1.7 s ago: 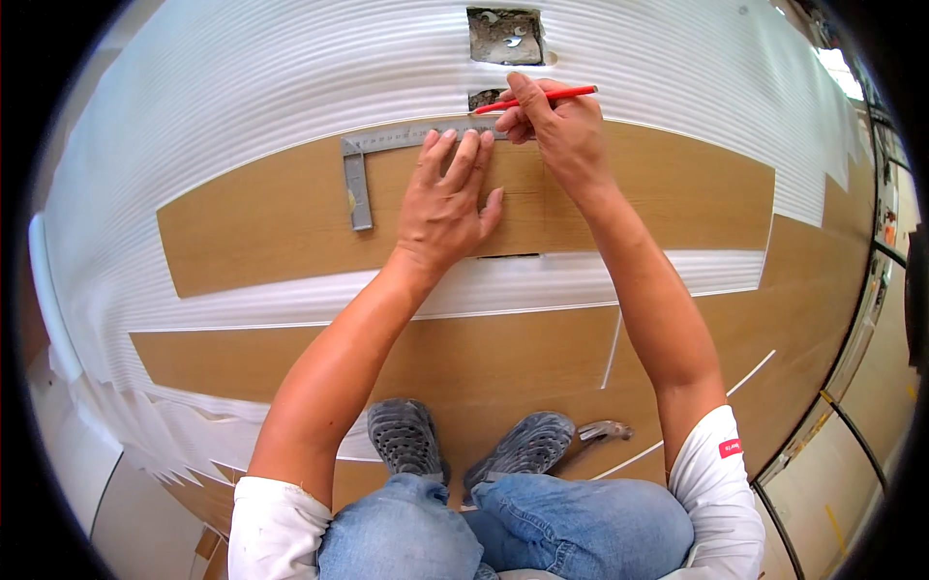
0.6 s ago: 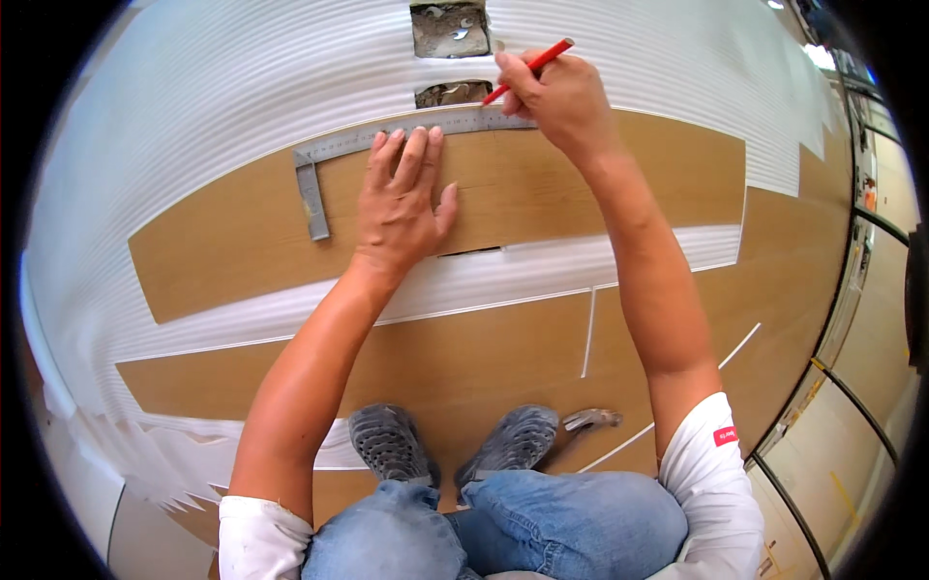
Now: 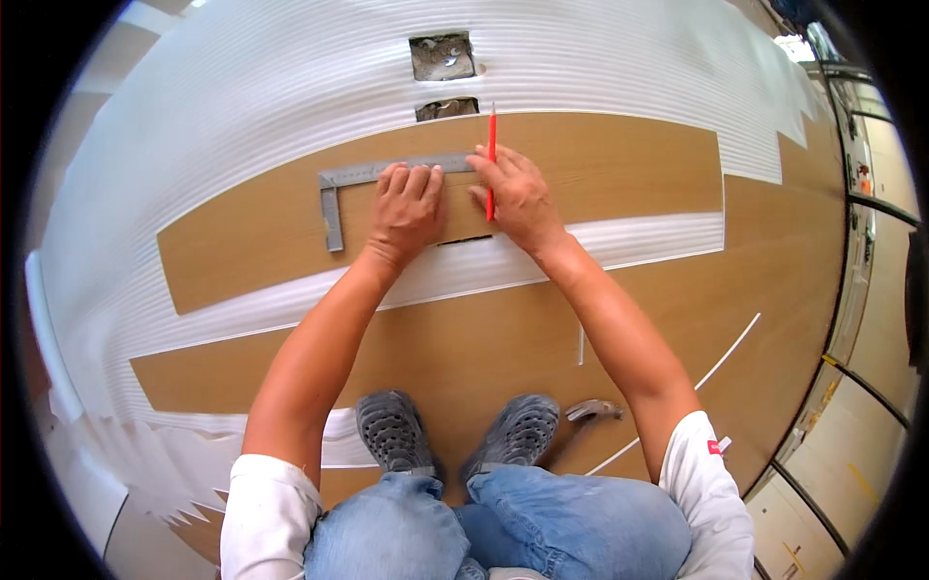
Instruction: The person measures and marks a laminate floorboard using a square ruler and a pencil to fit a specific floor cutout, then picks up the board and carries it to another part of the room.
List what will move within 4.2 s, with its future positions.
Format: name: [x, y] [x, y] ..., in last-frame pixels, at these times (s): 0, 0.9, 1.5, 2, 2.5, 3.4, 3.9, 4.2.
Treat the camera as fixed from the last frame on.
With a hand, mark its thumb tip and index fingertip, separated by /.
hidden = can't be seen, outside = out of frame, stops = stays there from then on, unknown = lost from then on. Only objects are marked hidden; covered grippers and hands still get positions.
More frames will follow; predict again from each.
long wood-grain laminate floorboard: [453, 183] [445, 174] [458, 178] [470, 196] hidden hidden outside outside
steel square ruler: [377, 171] [561, 287] [572, 301] [572, 301] [572, 301] hidden hidden hidden
red pencil: [492, 162] [632, 353] [634, 324] [659, 389] outside hidden hidden hidden
left hand: [436, 192]/[440, 172] [336, 194]/[323, 140] [329, 177]/[311, 152] [294, 186]/[266, 193] unknown
right hand: [483, 173]/[482, 154] [609, 370]/[616, 347] [602, 329]/[626, 306] [656, 367]/[655, 346] outside unknown

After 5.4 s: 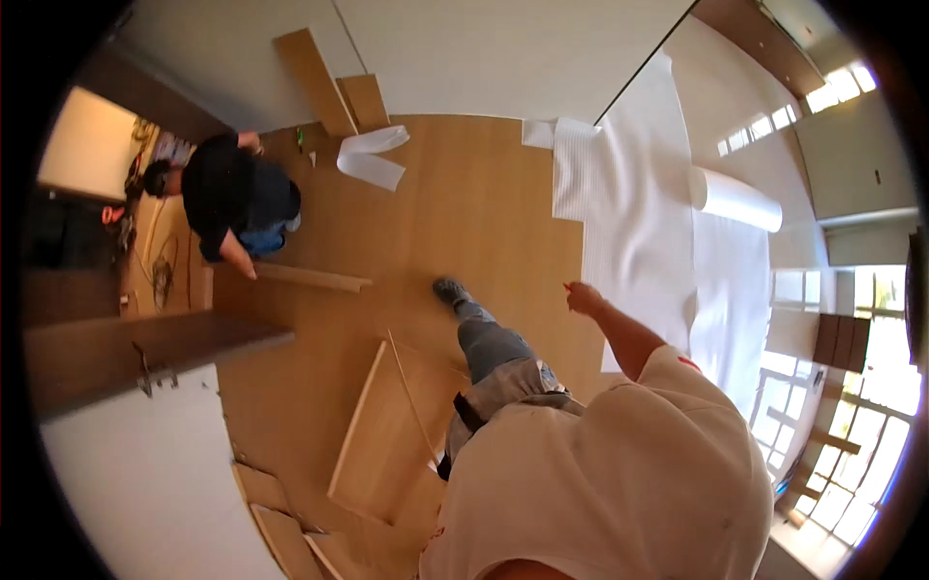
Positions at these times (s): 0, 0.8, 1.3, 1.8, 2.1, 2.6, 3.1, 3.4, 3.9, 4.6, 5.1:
long wood-grain laminate floorboard: [418, 418] [363, 402] [339, 369] [321, 365] [282, 339] [225, 322] [168, 294] [142, 276] [124, 246] [126, 166] [137, 96]
red pencil: [569, 294] [490, 222] [429, 170] [301, 154] [259, 174] [179, 227] [159, 215] [142, 189] [164, 165] [153, 123] [155, 83]
left hand: [455, 498]/[452, 495] [396, 454]/[397, 453] [369, 402]/[373, 403] [329, 372]/[333, 375] [288, 353]/[299, 354] [234, 347]/[244, 350] [157, 319]/[163, 323] [129, 297]/[132, 301] [117, 262]/[117, 267] [109, 184]/[108, 192] [122, 107]/[119, 114]
right hand: [573, 305]/[575, 304] [471, 287]/[474, 288] [408, 171]/[410, 174] [290, 164]/[290, 168] [256, 180]/[256, 184] [177, 227]/[183, 229] [157, 218]/[161, 218] [140, 192]/[143, 192] [163, 171]/[162, 174] [151, 123]/[152, 127] [159, 74]/[158, 81]

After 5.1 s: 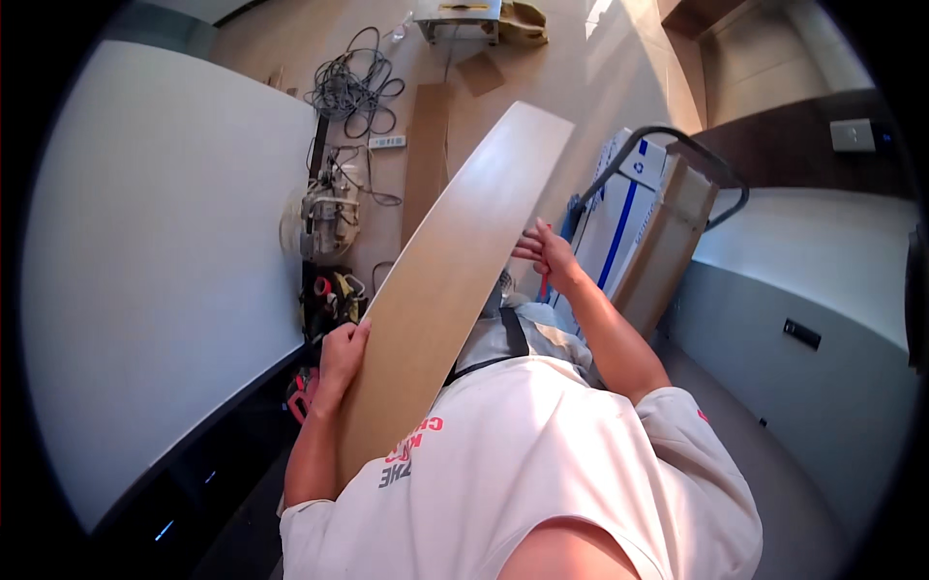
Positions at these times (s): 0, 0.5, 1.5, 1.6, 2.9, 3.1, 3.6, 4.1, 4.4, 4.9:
long wood-grain laminate floorboard: [440, 283] [497, 75] outside outside [502, 3] [501, 7] [499, 7] [486, 15] [476, 15] [485, 1]
red pencil: [546, 273] [604, 81] outside outside outside outside outside outside [414, 11] outside
left hand: [365, 321]/[358, 338] [412, 85]/[400, 108] outside outside [504, 21]/[511, 28] [520, 24]/[522, 27] [543, 18]/[551, 18] [547, 20]/[553, 22] [554, 10]/[557, 15] [541, 4]/[544, 9]
right hand: [535, 225]/[521, 238] [596, 50]/[586, 55] outside outside outside outside outside outside [412, 12]/[415, 18] outside

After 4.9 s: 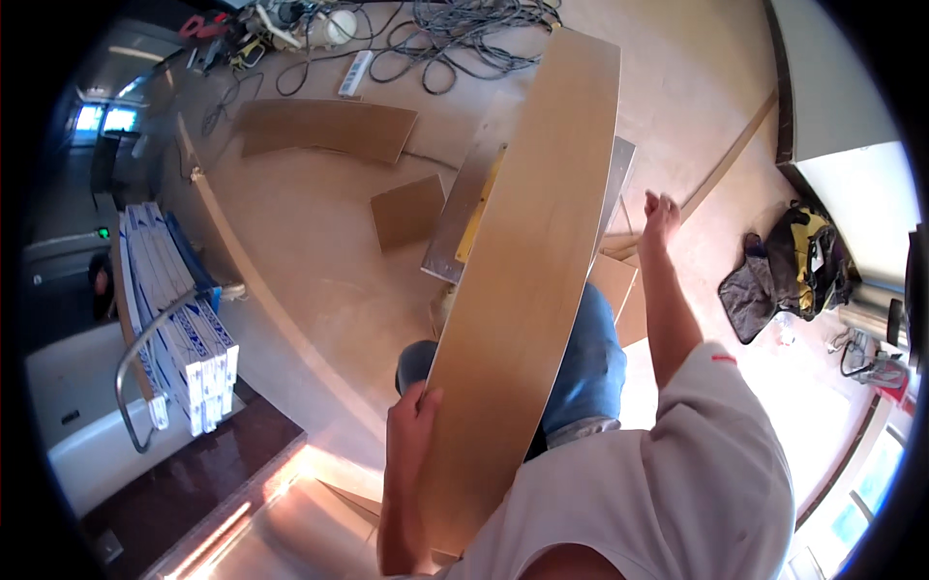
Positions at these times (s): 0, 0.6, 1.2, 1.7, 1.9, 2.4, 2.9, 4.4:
long wood-grain laminate floorboard: [527, 273] [522, 310] [505, 310] [511, 310] [509, 305] [509, 292] [505, 291] [501, 288]
red pencil: [611, 204] [591, 303] [571, 298] [583, 299] [579, 298] [569, 296] [572, 304] [564, 305]
left hand: [435, 390]/[433, 390] [464, 352]/[450, 320] [442, 371]/[430, 341] [454, 369]/[442, 338] [450, 366]/[440, 337] [444, 359]/[436, 333] [441, 361]/[432, 334] [433, 358]/[423, 332]
right hand: [662, 194]/[655, 194] [573, 292]/[565, 297] [552, 291]/[554, 291] [564, 291]/[570, 287] [559, 291]/[568, 287] [555, 288]/[567, 287] [549, 295]/[565, 290] [542, 295]/[555, 291]

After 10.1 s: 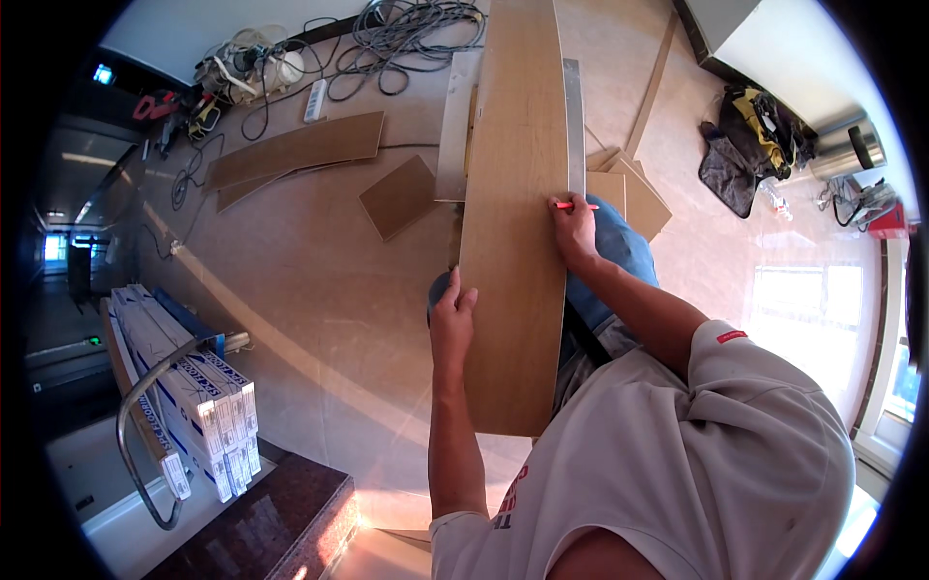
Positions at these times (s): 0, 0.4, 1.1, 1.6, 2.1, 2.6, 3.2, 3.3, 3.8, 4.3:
red pencil: [575, 206] [575, 206] [576, 207] [574, 210] [573, 214] [573, 219] [572, 226] stops
left hand: [472, 289]/[455, 269] [473, 288]/[454, 267] [474, 288]/[457, 267] [470, 291]/[453, 272] [470, 298]/[454, 279] [470, 303]/[456, 282] [471, 311]/[456, 290] stops
right hand: [551, 198]/[562, 201] [551, 198]/[562, 202] [552, 198]/[563, 200] [549, 202]/[558, 203] [550, 207]/[560, 208] [551, 212]/[562, 215] [548, 220]/[559, 221] stops

